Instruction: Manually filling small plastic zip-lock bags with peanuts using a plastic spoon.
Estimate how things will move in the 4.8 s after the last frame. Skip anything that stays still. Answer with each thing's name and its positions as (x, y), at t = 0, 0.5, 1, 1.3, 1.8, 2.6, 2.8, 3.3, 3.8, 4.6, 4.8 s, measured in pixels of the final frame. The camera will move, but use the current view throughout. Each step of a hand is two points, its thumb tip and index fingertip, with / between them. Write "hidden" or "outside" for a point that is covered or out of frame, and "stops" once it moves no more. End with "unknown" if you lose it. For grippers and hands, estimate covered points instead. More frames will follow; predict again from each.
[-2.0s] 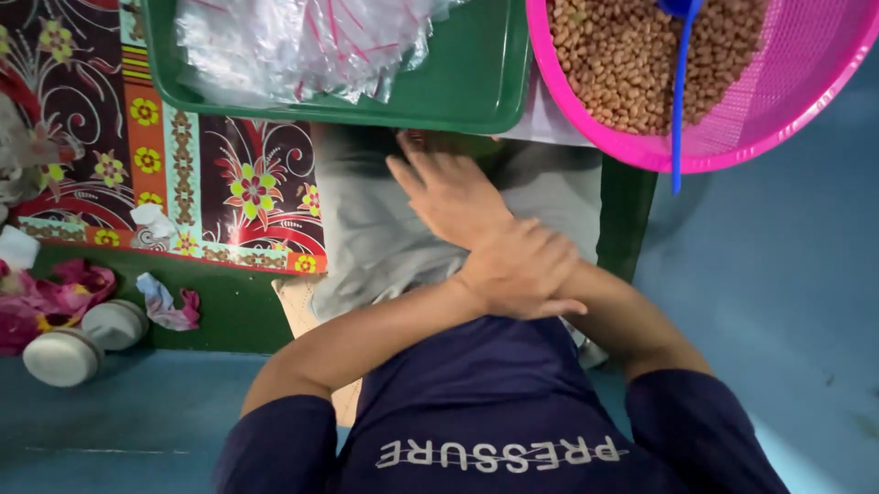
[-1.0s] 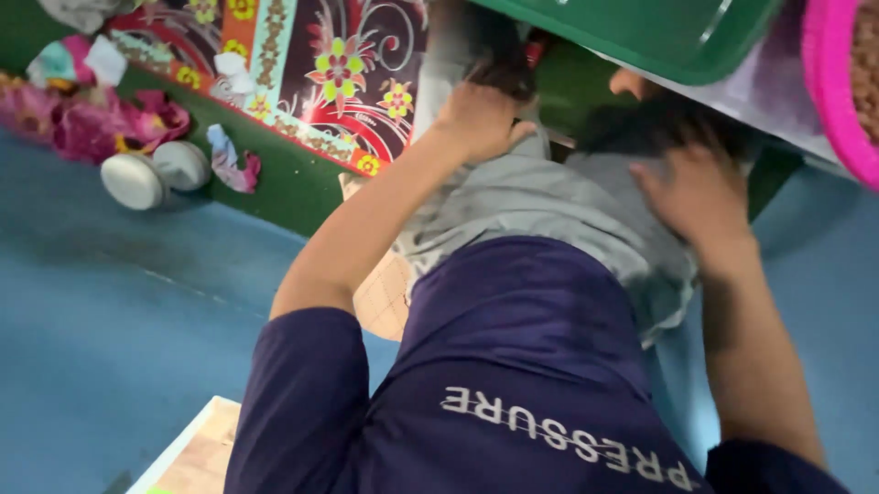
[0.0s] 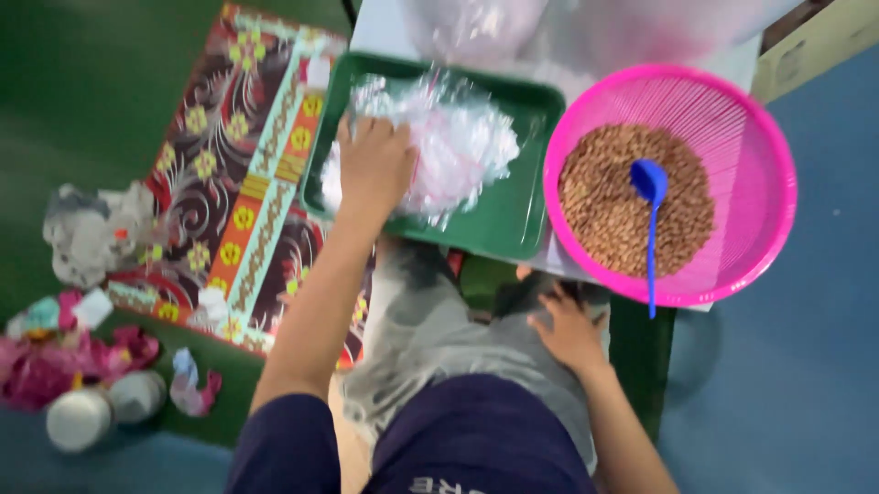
blue plastic spoon: (654, 226) (654, 226) (654, 226) (654, 226) (654, 226) (654, 226) (654, 226) (664, 222) (704, 227) (686, 231) (693, 230)
small clear zip-lock bag: hidden (401, 173) (506, 307) (504, 297) (491, 302) (502, 331) (500, 270) (479, 264) (562, 209) (608, 185) (613, 180)
left hand: (411, 156)/(404, 131) (420, 172)/(418, 160) (494, 322)/(501, 309) (503, 331)/(502, 322) (487, 335)/(498, 326) (468, 352)/(497, 336) (469, 288)/(482, 275) (472, 276)/(470, 267) (545, 213)/(540, 206) (618, 187)/(602, 159) (617, 189)/(608, 161)
right hand: (531, 320)/(542, 299) (513, 329)/(513, 315) (502, 324)/(508, 314) (505, 332)/(513, 321) (505, 332)/(511, 330) (594, 378)/(588, 348) (687, 294)/(672, 260) (650, 250)/(650, 225) (721, 255)/(717, 232) (709, 287)/(708, 269) (710, 288)/(709, 267)

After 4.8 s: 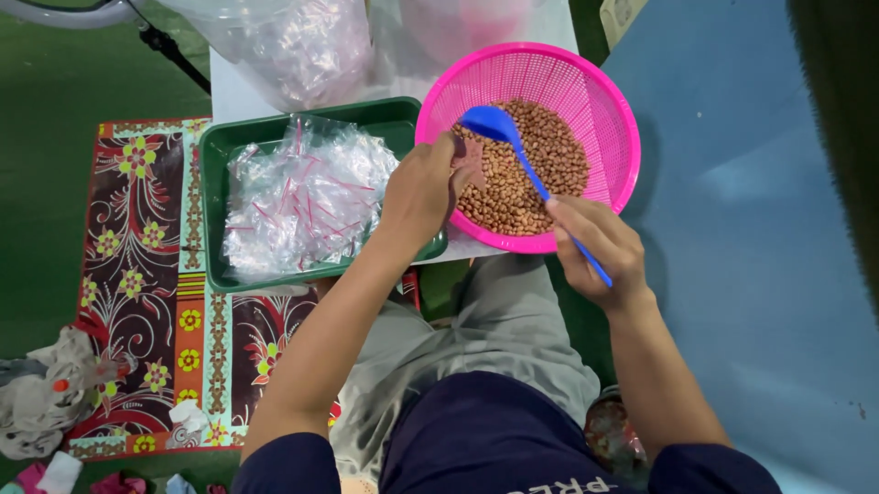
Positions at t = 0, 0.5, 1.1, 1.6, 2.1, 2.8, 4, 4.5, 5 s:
blue plastic spoon: (533, 181) (509, 206) (451, 255) (471, 241) (542, 223) (518, 204) (507, 203) stops
small clear zip-lock bag: (467, 165) (465, 270) (425, 303) (399, 280) outside hidden hidden hidden hidden
small clear zip-lock bag: hidden hidden hidden hidden hidden (333, 200) (397, 315) (428, 301) (423, 314)
left hand: (474, 171)/(455, 151) (453, 277)/(458, 272) (419, 314)/(420, 302) (378, 279)/(375, 272) outside (343, 205)/(320, 182) (375, 311)/(374, 301) (412, 331)/(411, 303) (417, 330)/(422, 320)
right hand: (558, 223)/(549, 206) (474, 281)/(518, 269) (441, 313)/(474, 314) (455, 316)/(492, 300) (528, 272)/(543, 269) (502, 231)/(497, 219) (426, 313)/(423, 301) (444, 316)/(440, 291) (435, 320)/(433, 302)

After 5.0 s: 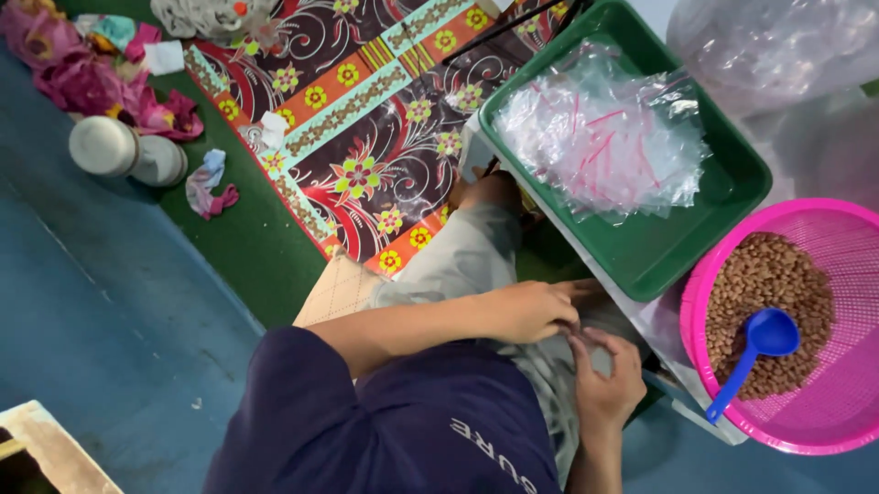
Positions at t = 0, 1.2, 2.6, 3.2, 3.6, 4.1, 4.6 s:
blue plastic spoon: (749, 360) (749, 360) (805, 375) (811, 333) (845, 349) (818, 346) (666, 286)
small clear zip-lock bag: (574, 329) (561, 302) (666, 294) (672, 263) (675, 255) (683, 226) (655, 214)
left hand: (557, 333)/(570, 332) (560, 326)/(561, 325) (645, 289)/(656, 279) (659, 256)/(654, 251) (669, 246)/(677, 239) (676, 228)/(683, 215) (653, 219)/(647, 201)
right hand: (573, 341)/(593, 333) (568, 323)/(574, 319) (823, 427)/(807, 425) (838, 389)/(838, 361) (875, 426)/(873, 392) (867, 448)/(860, 410) (679, 377)/(683, 351)

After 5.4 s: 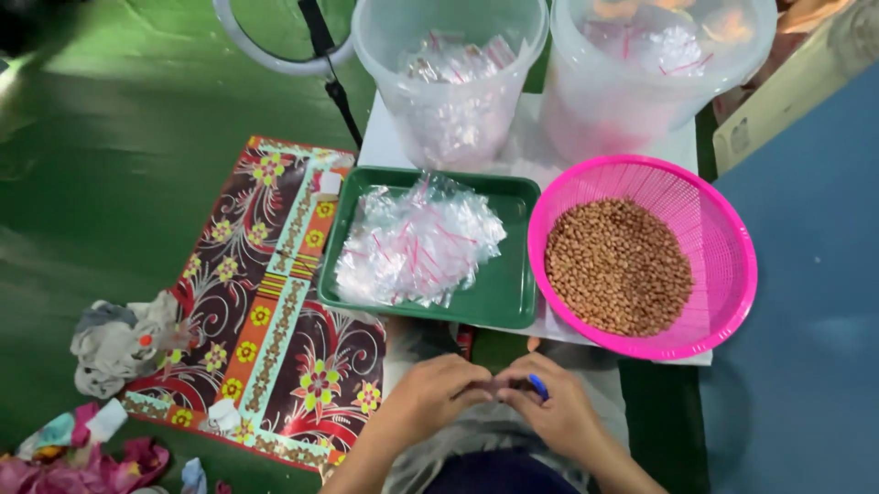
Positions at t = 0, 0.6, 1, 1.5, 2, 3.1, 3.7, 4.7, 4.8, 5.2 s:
blue plastic spoon: (540, 390) (560, 407) (572, 394) (560, 410) (549, 412) (549, 389) (559, 392) (577, 422) (543, 404) (659, 342)
small clear zip-lock bag: (492, 388) (497, 398) (410, 293) (400, 64) hidden hidden hidden hidden hidden hidden
small clear zip-lock bag: (431, 189) (431, 189) (431, 189) (431, 189) (427, 194) (515, 358) (514, 390) (510, 425) (503, 420) (466, 327)
left hand: (487, 399)/(485, 382) (487, 400)/(492, 388) (418, 309)/(409, 300) (401, 106)/(396, 73) (422, 200)/(410, 191) (496, 382)/(494, 381) (507, 393)/(502, 395) (486, 429)/(491, 417) (478, 420)/(478, 417) (437, 347)/(435, 334)
right hand: (503, 397)/(499, 389) (508, 402)/(504, 393) (520, 398)/(530, 367) (519, 407)/(520, 388) (513, 407)/(512, 395) (504, 387)/(509, 383) (523, 392)/(524, 394) (526, 420)/(534, 417) (524, 409)/(524, 414) (771, 366)/(707, 348)

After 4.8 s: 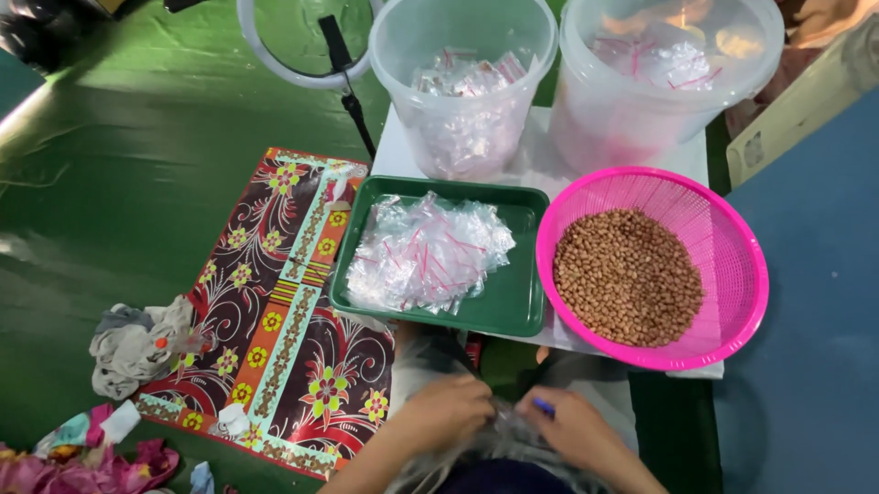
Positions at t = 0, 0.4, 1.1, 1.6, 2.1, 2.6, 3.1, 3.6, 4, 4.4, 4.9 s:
blue plastic spoon: (547, 408) (660, 343) (636, 280) (652, 274) (647, 277) (523, 312) (612, 380) (553, 394) (548, 403) (557, 389) (575, 391)
small clear zip-lock bag: (505, 423) (464, 329) (482, 342) (484, 344) (477, 315) (478, 290) (478, 312) (495, 388) (498, 395) (508, 387) (177, 195)
left hand: (480, 423)/(480, 420) (437, 349)/(434, 335) (456, 350)/(455, 344) (455, 351)/(456, 346) (455, 325)/(455, 320) (476, 295)/(461, 278) (478, 328)/(473, 314) (487, 405)/(495, 370) (487, 401)/(492, 390) (485, 387)/(488, 379) (225, 185)/(213, 190)
right hand: (527, 412)/(527, 418) (776, 367)/(712, 349) (659, 306)/(651, 290) (678, 310)/(672, 291) (684, 312)/(672, 293) (555, 358)/(548, 342) (700, 446)/(653, 411) (513, 403)/(512, 389) (514, 403)/(514, 396) (508, 402)/(519, 379) (535, 392)/(536, 382)

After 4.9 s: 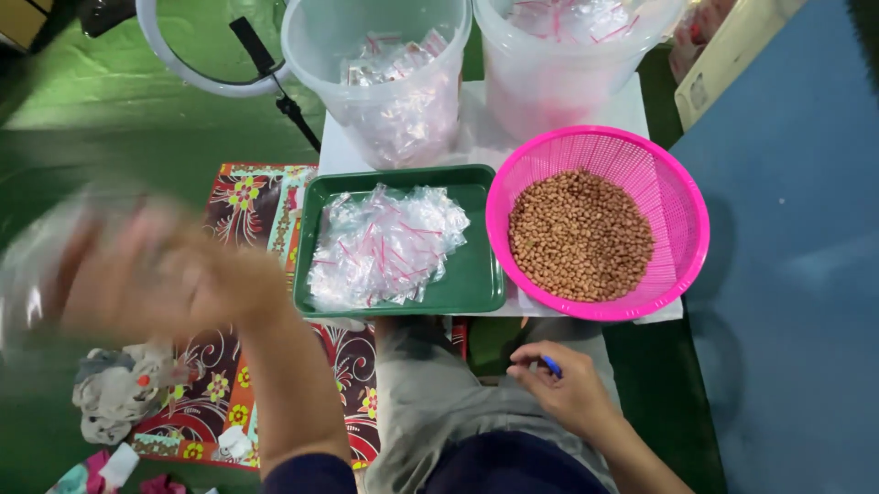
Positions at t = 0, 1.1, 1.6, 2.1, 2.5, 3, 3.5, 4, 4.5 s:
blue plastic spoon: (554, 368) (550, 376) (543, 380) (558, 390) (537, 395) (519, 381) (542, 389) (556, 391) (626, 257)
small clear zip-lock bag: hidden (428, 219) (469, 363) (481, 356) (475, 374) (490, 354) (477, 361) (484, 392) (455, 317)
left hand: (137, 229)/(118, 239) (437, 210)/(433, 214) (458, 349)/(468, 355) (457, 359)/(456, 350) (477, 393)/(470, 392) (476, 388)/(478, 384) (475, 378)/(467, 375) (465, 394)/(468, 393) (438, 333)/(439, 321)
right hand: (515, 374)/(515, 364) (515, 380)/(517, 367) (484, 375)/(485, 362) (497, 366)/(523, 361) (479, 388)/(488, 374) (483, 384)/(492, 374) (491, 374)/(494, 375) (500, 392)/(507, 394) (642, 283)/(641, 268)

